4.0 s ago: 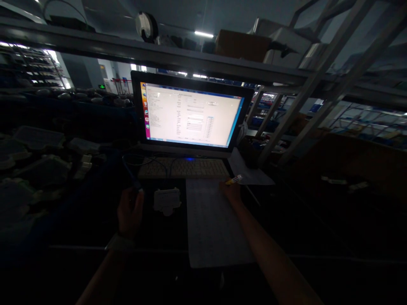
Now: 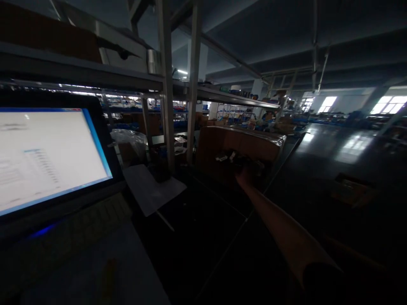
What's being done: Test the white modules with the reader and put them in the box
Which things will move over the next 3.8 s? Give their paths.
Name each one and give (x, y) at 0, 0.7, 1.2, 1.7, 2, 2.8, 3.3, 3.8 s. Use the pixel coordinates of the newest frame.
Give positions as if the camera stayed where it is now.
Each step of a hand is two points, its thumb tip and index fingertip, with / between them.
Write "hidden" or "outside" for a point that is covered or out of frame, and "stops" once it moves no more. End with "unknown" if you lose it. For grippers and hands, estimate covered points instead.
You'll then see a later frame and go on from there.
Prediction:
white module: hidden hidden hidden (186, 193) outside outside outside outside

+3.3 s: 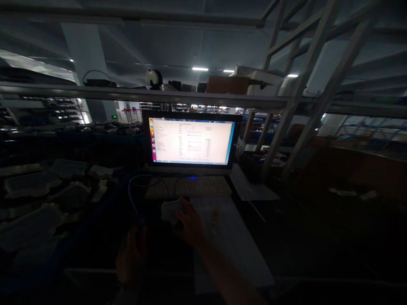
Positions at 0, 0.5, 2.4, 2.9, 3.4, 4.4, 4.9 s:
reader probe with blue cable: (140, 222) (141, 220) hidden hidden hidden (146, 218) (148, 218)

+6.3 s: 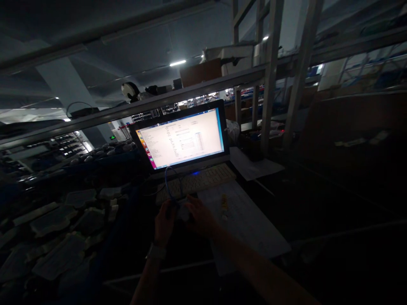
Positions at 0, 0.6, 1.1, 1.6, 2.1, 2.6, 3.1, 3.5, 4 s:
right hand: (187, 223)/(182, 206) (242, 193)/(236, 184) (285, 188)/(284, 180) (286, 187)/(285, 178) (286, 188)/(284, 180) (287, 188)/(283, 181) (287, 188)/(284, 181) (287, 187)/(287, 176) (233, 205)/(222, 206)

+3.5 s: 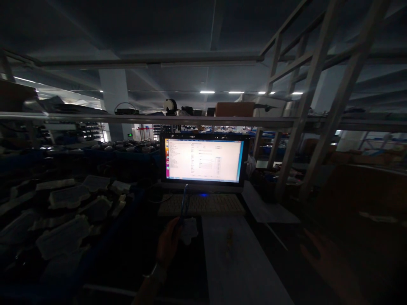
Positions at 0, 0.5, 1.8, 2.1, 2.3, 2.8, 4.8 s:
yellow marker pen: (230, 244) hidden (266, 232) (265, 233) (264, 230) (271, 237) hidden
right hand: (303, 244)/(303, 231) (239, 243)/(227, 240) (274, 217)/(264, 222) (271, 217)/(263, 220) (266, 217)/(262, 217) (276, 222)/(275, 227) unknown

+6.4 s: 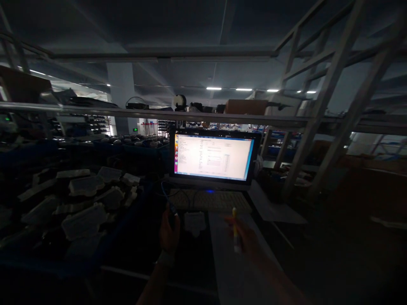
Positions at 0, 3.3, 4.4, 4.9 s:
white module: hidden outside hidden (197, 229)
yellow marker pen: (236, 230) hidden hidden (216, 241)
right hand: (229, 233)/(227, 221) outside unknown

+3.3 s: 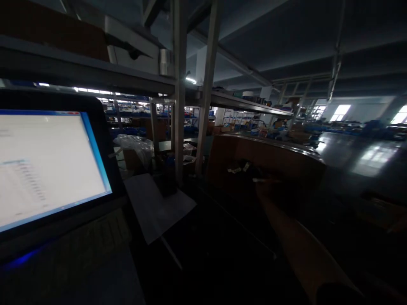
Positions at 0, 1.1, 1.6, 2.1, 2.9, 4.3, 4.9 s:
yellow marker pen: hidden hidden hidden outside (146, 268) (171, 260) (173, 257)

